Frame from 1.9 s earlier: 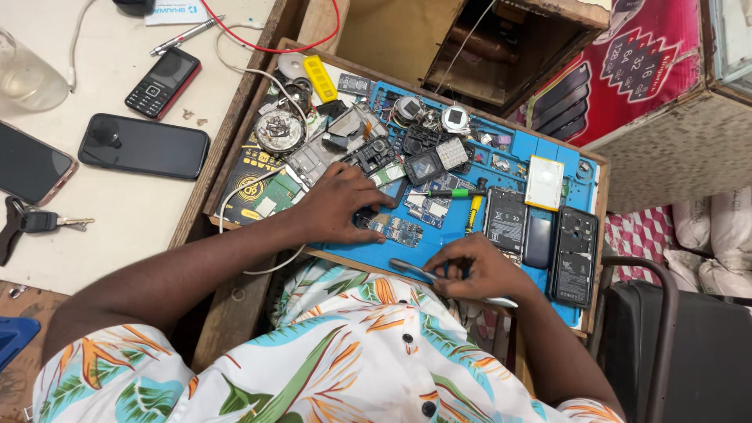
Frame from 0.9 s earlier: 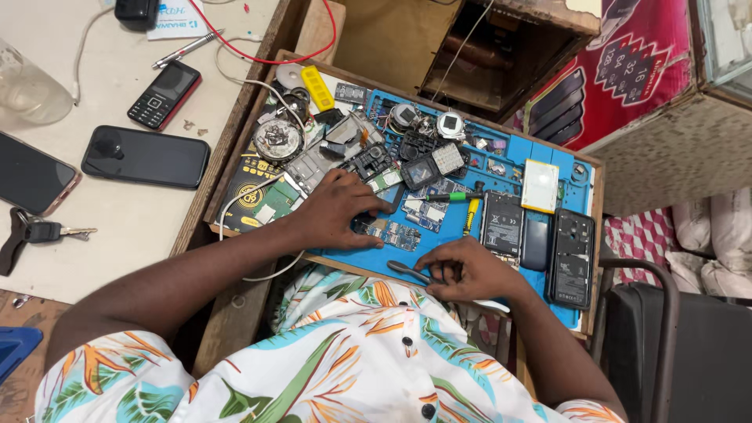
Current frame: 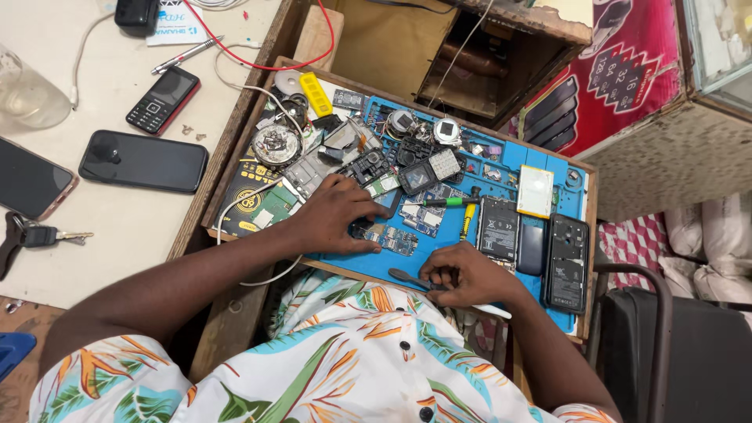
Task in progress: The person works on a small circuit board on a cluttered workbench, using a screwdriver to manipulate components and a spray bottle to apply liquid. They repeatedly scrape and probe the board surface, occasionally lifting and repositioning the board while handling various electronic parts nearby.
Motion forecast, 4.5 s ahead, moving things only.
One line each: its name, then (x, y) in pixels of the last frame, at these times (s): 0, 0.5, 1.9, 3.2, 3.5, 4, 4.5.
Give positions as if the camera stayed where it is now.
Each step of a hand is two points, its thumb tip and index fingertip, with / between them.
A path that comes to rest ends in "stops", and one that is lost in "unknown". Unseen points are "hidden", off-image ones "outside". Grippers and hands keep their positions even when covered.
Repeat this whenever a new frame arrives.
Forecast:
grey and white toothbrush: (443, 290) (444, 289) (432, 256) (434, 260) (432, 259) (436, 257) (427, 259)
left hand: (376, 254)/(385, 217) (376, 254)/(385, 215) (376, 254)/(383, 218) (376, 254)/(384, 217) (375, 253)/(382, 217) (377, 254)/(381, 219) (241, 77)/(175, 14)
right hand: (433, 300)/(426, 282) (434, 300)/(427, 282) (426, 266)/(414, 242) (432, 268)/(412, 244) (432, 269)/(414, 245) (427, 262)/(416, 241) (418, 266)/(413, 236)

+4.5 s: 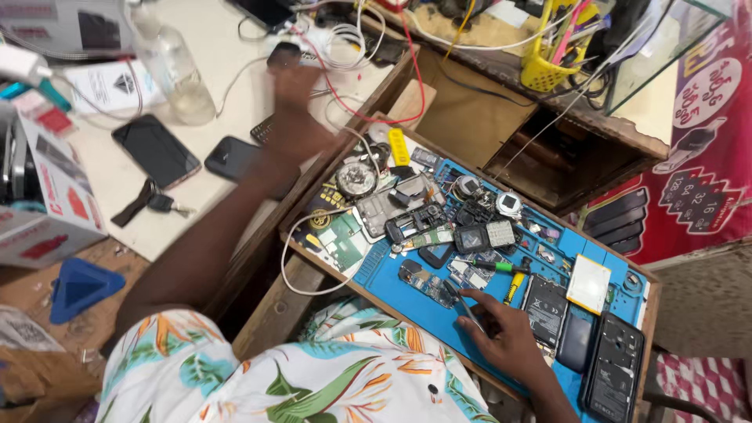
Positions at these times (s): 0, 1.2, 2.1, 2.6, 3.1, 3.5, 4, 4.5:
grey and white toothbrush: (472, 318) (503, 291) (519, 299) (520, 298) (513, 294) (512, 296) (511, 296) (517, 294)
clear plastic spray bottle: (174, 73) (426, 240) (438, 305) (432, 303) stops
left hand: (352, 123)/(322, 70) (457, 221)/(472, 143) (488, 290)/(517, 243) (481, 295)/(505, 246) (480, 288)/(502, 244) (481, 290)/(502, 249) stops
right hand: (462, 323)/(463, 292) (497, 306)/(507, 272) (509, 302)/(519, 274) (510, 300)/(517, 271) (510, 302)/(511, 269) (506, 302)/(509, 272) (503, 300)/(509, 272) (508, 300)/(518, 271)

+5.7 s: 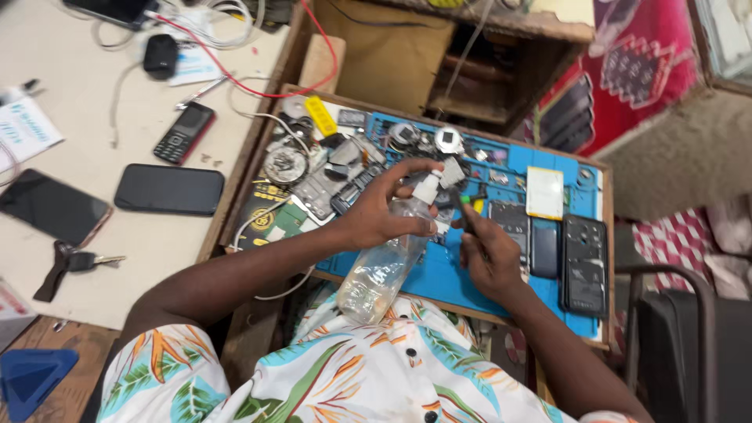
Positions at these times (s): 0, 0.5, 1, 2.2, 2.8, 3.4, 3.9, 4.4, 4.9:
grey and white toothbrush: (475, 235) (466, 228) (460, 227) (462, 233) (461, 233) (472, 216) (478, 204) (462, 218) (475, 241)
clear plastic spray bottle: (388, 256) (196, 166) (31, 88) (51, 71) (45, 74) (35, 85) stops
right hand: (465, 234)/(464, 203) (474, 234)/(465, 206) (467, 237)/(459, 209) (464, 243)/(459, 215) (463, 243)/(460, 216) (463, 231)/(467, 202) (473, 221)/(477, 199) (454, 241)/(458, 209) (462, 247)/(454, 222)

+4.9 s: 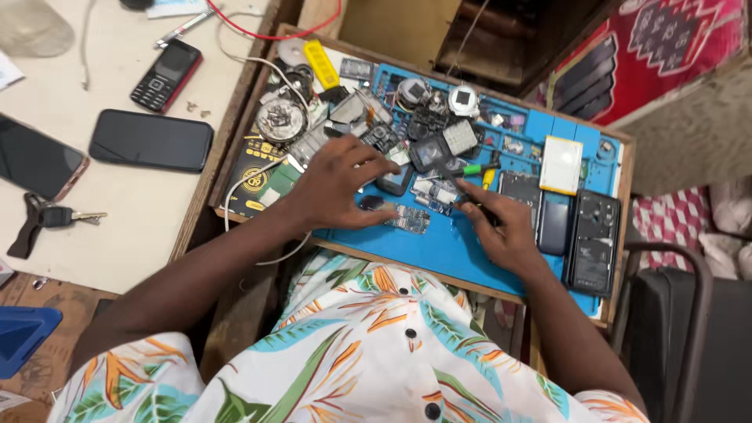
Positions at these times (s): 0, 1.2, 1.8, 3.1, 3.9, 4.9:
grey and white toothbrush: (479, 206) (438, 224) (439, 227) (432, 236) (425, 240) (434, 238)
left hand: (394, 223)/(396, 182) (385, 237)/(385, 205) (383, 242)/(386, 206) (385, 240)/(381, 207) stops
right hand: (465, 210)/(460, 184) (450, 247)/(422, 221) (450, 248)/(425, 221) (447, 267)/(426, 230) (428, 265)/(423, 231) (440, 257)/(430, 233)

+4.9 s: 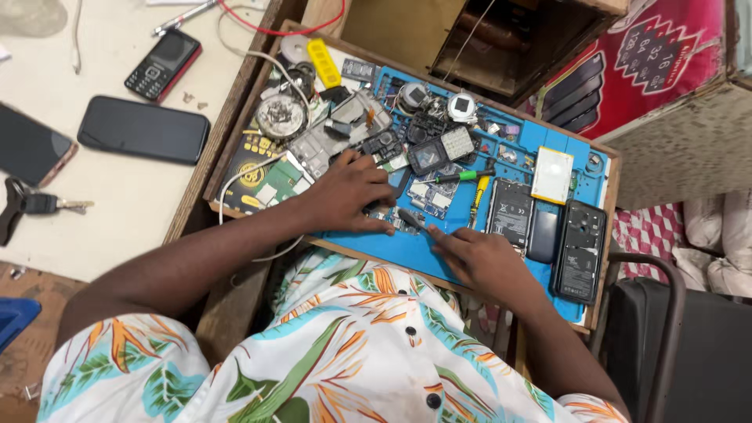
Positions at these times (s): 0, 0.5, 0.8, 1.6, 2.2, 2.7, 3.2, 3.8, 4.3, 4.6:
grey and white toothbrush: (438, 239) (456, 241) (455, 240) (439, 236) (437, 222) (436, 228) (441, 221) (430, 222) stops
left hand: (389, 238)/(384, 208) (388, 238)/(383, 209) (389, 237)/(382, 207) (387, 239)/(384, 209) (375, 234)/(387, 201) (366, 236)/(382, 201) stops
right hand: (444, 256)/(434, 234) (451, 254)/(443, 235) (451, 255)/(443, 238) (449, 255)/(421, 228) (458, 252)/(429, 217) (453, 252)/(426, 225) (459, 245)/(433, 219) (452, 248)/(426, 220) (458, 244)/(431, 217) (454, 245)/(426, 222)

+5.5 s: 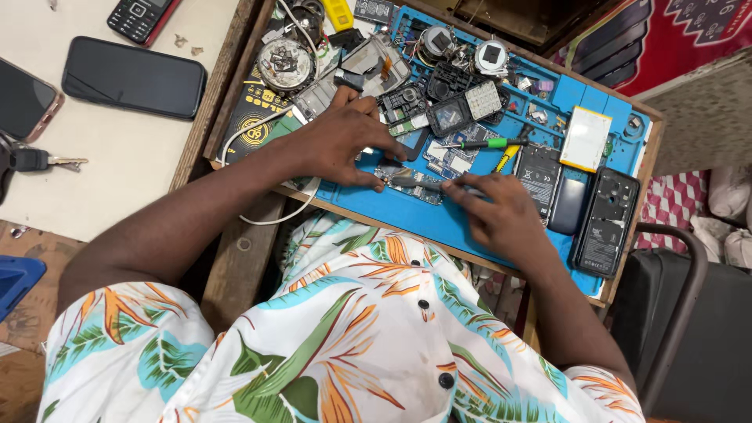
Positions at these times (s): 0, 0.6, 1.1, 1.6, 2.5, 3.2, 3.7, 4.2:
grey and white toothbrush: (451, 188) (447, 193) (449, 192) (467, 189) (453, 187) (456, 191) (461, 195) (456, 200)
left hand: (378, 196)/(404, 161) (378, 193)/(397, 161) (376, 190)/(395, 162) (384, 201)/(389, 162) (398, 200)/(397, 163) stops
right hand: (471, 214)/(441, 191) (472, 214)/(443, 191) (475, 212)/(447, 190) (489, 208)/(464, 190) (476, 211)/(448, 187) (478, 214)/(451, 190) (482, 219)/(454, 195) (483, 221)/(455, 196)

